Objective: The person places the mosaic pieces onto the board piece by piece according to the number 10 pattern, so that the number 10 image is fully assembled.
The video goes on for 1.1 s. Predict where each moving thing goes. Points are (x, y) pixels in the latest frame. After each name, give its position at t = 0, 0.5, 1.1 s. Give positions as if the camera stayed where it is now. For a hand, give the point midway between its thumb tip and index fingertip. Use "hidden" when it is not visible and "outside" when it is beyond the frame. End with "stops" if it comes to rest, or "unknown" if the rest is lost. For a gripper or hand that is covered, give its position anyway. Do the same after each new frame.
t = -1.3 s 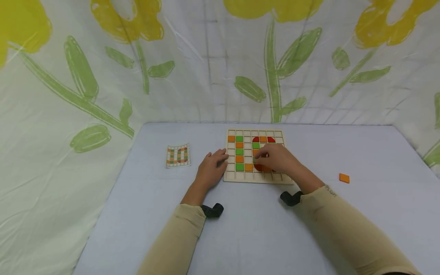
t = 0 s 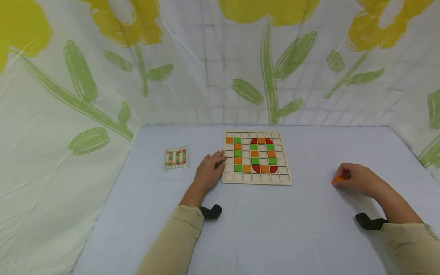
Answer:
orange square mosaic tile: (338, 180) (281, 163) hidden
right hand: (332, 182) (276, 164) unknown

